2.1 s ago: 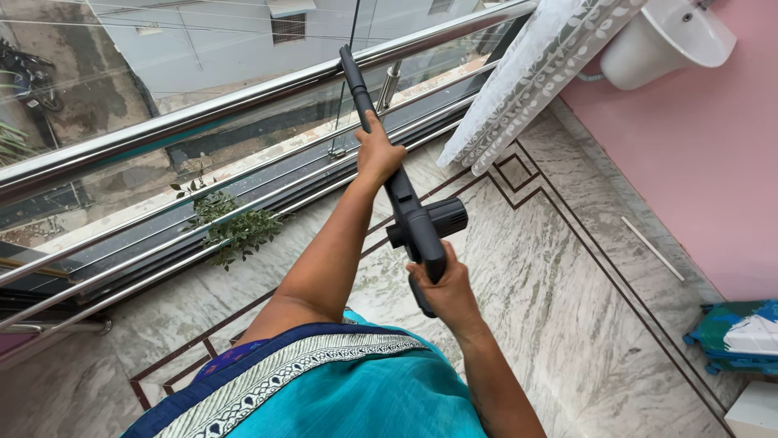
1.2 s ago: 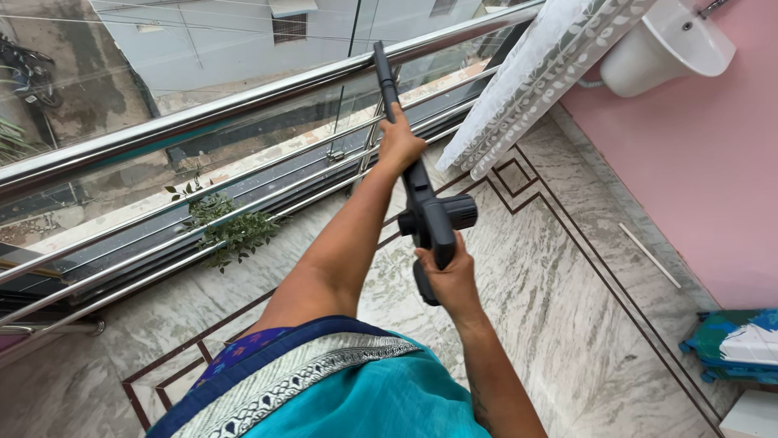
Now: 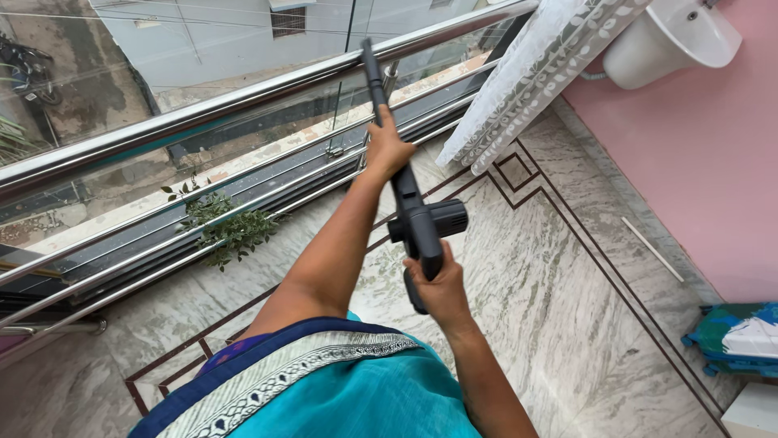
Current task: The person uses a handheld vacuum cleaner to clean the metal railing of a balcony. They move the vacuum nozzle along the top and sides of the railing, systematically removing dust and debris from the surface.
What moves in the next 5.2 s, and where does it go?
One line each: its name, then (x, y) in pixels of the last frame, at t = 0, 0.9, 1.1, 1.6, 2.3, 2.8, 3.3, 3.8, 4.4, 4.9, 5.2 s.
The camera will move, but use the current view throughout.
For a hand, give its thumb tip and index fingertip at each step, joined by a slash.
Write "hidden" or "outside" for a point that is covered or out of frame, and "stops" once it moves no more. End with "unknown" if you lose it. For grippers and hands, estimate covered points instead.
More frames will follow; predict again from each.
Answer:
black handheld vacuum cleaner: (411, 209) (422, 203) (426, 201) (441, 195) (432, 200) (437, 188) (446, 188) (450, 180) (458, 178) (460, 174) (454, 168)
left hand: (408, 148)/(374, 103) (417, 146)/(382, 103) (422, 143)/(390, 99) (436, 142)/(405, 99) (433, 145)/(403, 101) (426, 138)/(389, 99) (430, 123)/(385, 94) (419, 106)/(375, 105) (426, 102)/(402, 102) (435, 108)/(403, 94) (429, 100)/(385, 89)
right hand: (404, 260)/(418, 249) (421, 256)/(435, 244) (418, 249)/(432, 237) (439, 244)/(452, 230) (425, 252)/(440, 236) (443, 239)/(455, 229) (462, 230)/(471, 218) (477, 221)/(485, 209) (478, 224)/(488, 215) (493, 231)/(495, 196) (478, 215)/(500, 174)

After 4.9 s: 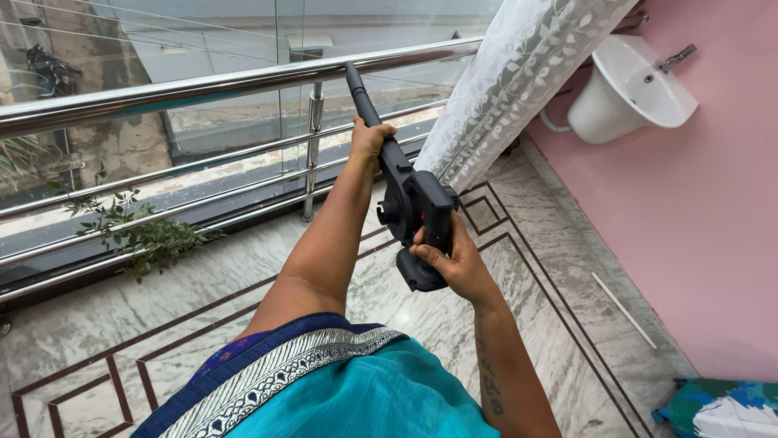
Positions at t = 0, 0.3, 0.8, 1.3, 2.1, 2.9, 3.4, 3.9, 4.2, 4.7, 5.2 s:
black handheld vacuum cleaner: (406, 192) (400, 186) (396, 187) (407, 186) (392, 190) (408, 188) (414, 188) (416, 185) (429, 192) (462, 193) (461, 191)
left hand: (394, 129)/(368, 113) (388, 120)/(350, 106) (392, 127)/(349, 110) (398, 134)/(360, 105) (377, 140)/(344, 111) (395, 138)/(362, 108) (403, 140)/(374, 113) (409, 135)/(373, 106) (400, 112)/(396, 119) (427, 107)/(425, 114) (430, 107)/(429, 113)
right hand: (418, 248)/(427, 213) (408, 231)/(433, 192) (403, 230)/(427, 200) (411, 230)/(430, 206) (407, 236)/(426, 211) (418, 229)/(437, 214) (423, 228)/(444, 210) (424, 228)/(443, 215) (446, 236)/(462, 224) (497, 240)/(510, 232) (473, 245)/(503, 219)

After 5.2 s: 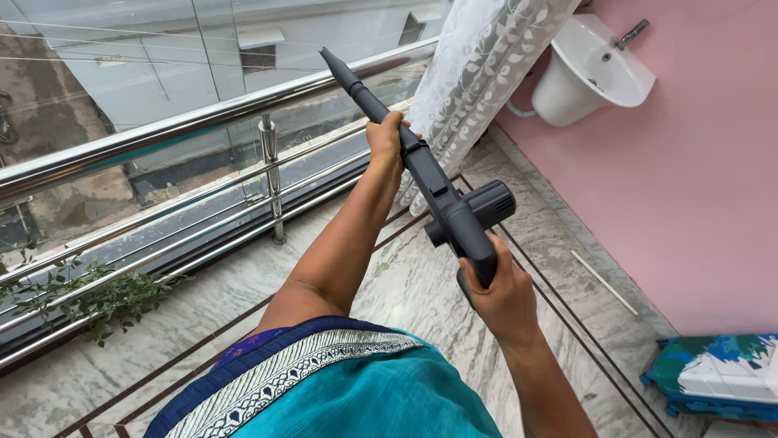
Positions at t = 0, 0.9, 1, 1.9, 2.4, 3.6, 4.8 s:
black handheld vacuum cleaner: (442, 201) (454, 191) (457, 192) (453, 194) (439, 191) (410, 188) (391, 201)
left hand: (402, 113)/(401, 119) (417, 90)/(416, 96) (422, 87)/(423, 95) (421, 119)/(394, 110) (406, 114)/(386, 111) (388, 115)/(347, 96) (394, 145)/(366, 108)
right hand: (461, 260)/(488, 232) (476, 251)/(480, 250) (482, 253)/(490, 248) (499, 233)/(502, 201) (474, 238)/(518, 188) (432, 236)/(467, 193) (396, 257)/(423, 216)

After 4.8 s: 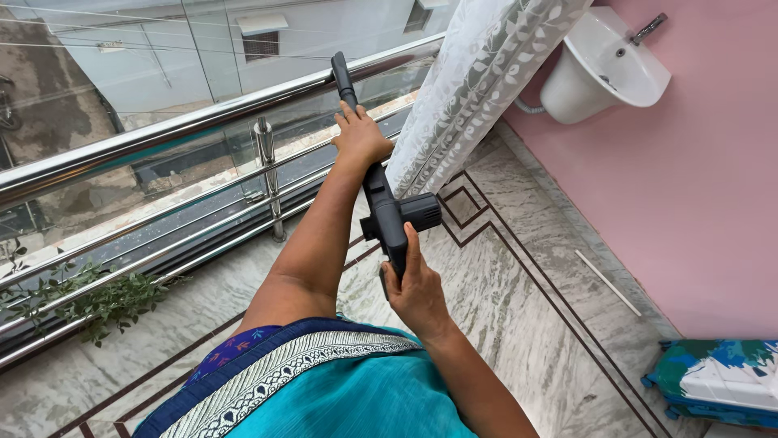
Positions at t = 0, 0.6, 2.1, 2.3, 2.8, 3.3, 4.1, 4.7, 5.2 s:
black handheld vacuum cleaner: (382, 204) (384, 207) (419, 200) (411, 198) (426, 201) (411, 191) (421, 179) (401, 184) (410, 176)
left hand: (385, 145)/(356, 107) (382, 145)/(349, 110) (424, 138)/(385, 107) (417, 136)/(381, 104) (423, 147)/(403, 107) (406, 135)/(371, 95) (404, 134)/(365, 100) (385, 138)/(344, 103) (401, 133)/(368, 95)
right hand: (385, 264)/(412, 223) (395, 269)/(426, 228) (430, 255)/(459, 220) (416, 256)/(443, 219) (427, 260)/(456, 224) (425, 247)/(449, 208) (440, 238)/(461, 188) (418, 240)/(435, 196) (421, 231)/(442, 187)

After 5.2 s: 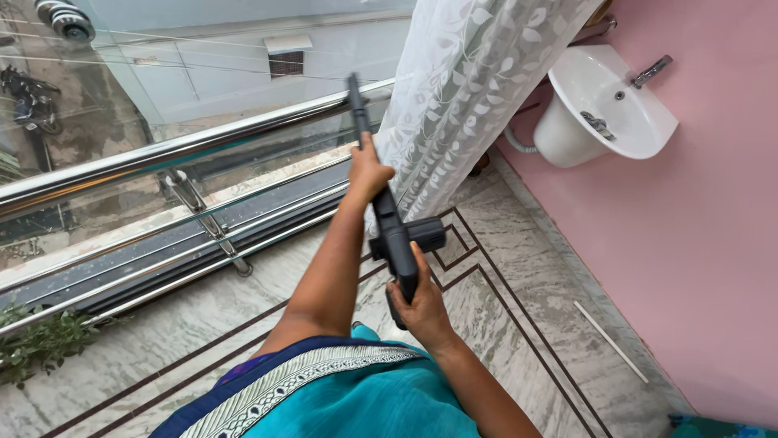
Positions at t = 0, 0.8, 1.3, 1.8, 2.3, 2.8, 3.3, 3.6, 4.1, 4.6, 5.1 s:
black handheld vacuum cleaner: (389, 221) (402, 218) (436, 225) (390, 229) (401, 237) (415, 234) (367, 242) (391, 240) (366, 241) (385, 253) (372, 235)
left hand: (390, 171)/(360, 130) (402, 168)/(370, 128) (435, 179)/(410, 138) (379, 175)/(344, 138) (398, 183)/(368, 143) (410, 181)/(379, 141) (357, 187)/(321, 147) (384, 187)/(353, 149) (356, 187)/(316, 150) (374, 200)/(339, 168) (363, 178)/(323, 142)
right hand: (387, 287)/(415, 242) (404, 279)/(428, 238) (433, 281)/(464, 245) (399, 293)/(419, 248) (402, 297)/(427, 256) (417, 292)/(443, 251) (370, 306)/(391, 256) (388, 300)/(413, 256) (372, 307)/(388, 259) (389, 311)/(409, 262) (384, 318)/(400, 261)

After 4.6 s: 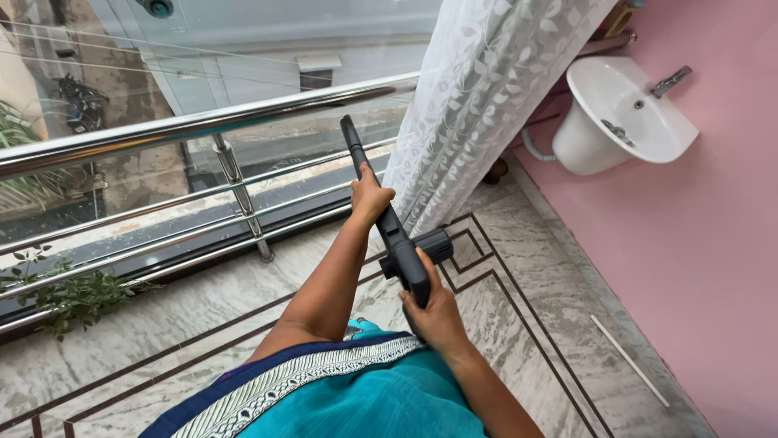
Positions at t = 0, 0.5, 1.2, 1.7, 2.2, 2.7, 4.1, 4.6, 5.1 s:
black handheld vacuum cleaner: (396, 241) (384, 220) (391, 217) (358, 211) (369, 205) (380, 214) (360, 228) (332, 225) (339, 234)
left hand: (388, 193)/(357, 161) (379, 168)/(344, 133) (386, 161)/(345, 128) (349, 158)/(309, 127) (357, 150)/(322, 123) (370, 159)/(330, 127) (357, 170)/(317, 137) (326, 168)/(288, 137) (335, 170)/(298, 142)
right hand: (397, 291)/(419, 244) (391, 296)/(410, 241) (395, 287)/(420, 230) (369, 285)/(393, 220) (372, 267)/(393, 205) (382, 268)/(408, 220) (348, 283)/(375, 234) (316, 289)/(340, 235) (320, 302)/(343, 242)

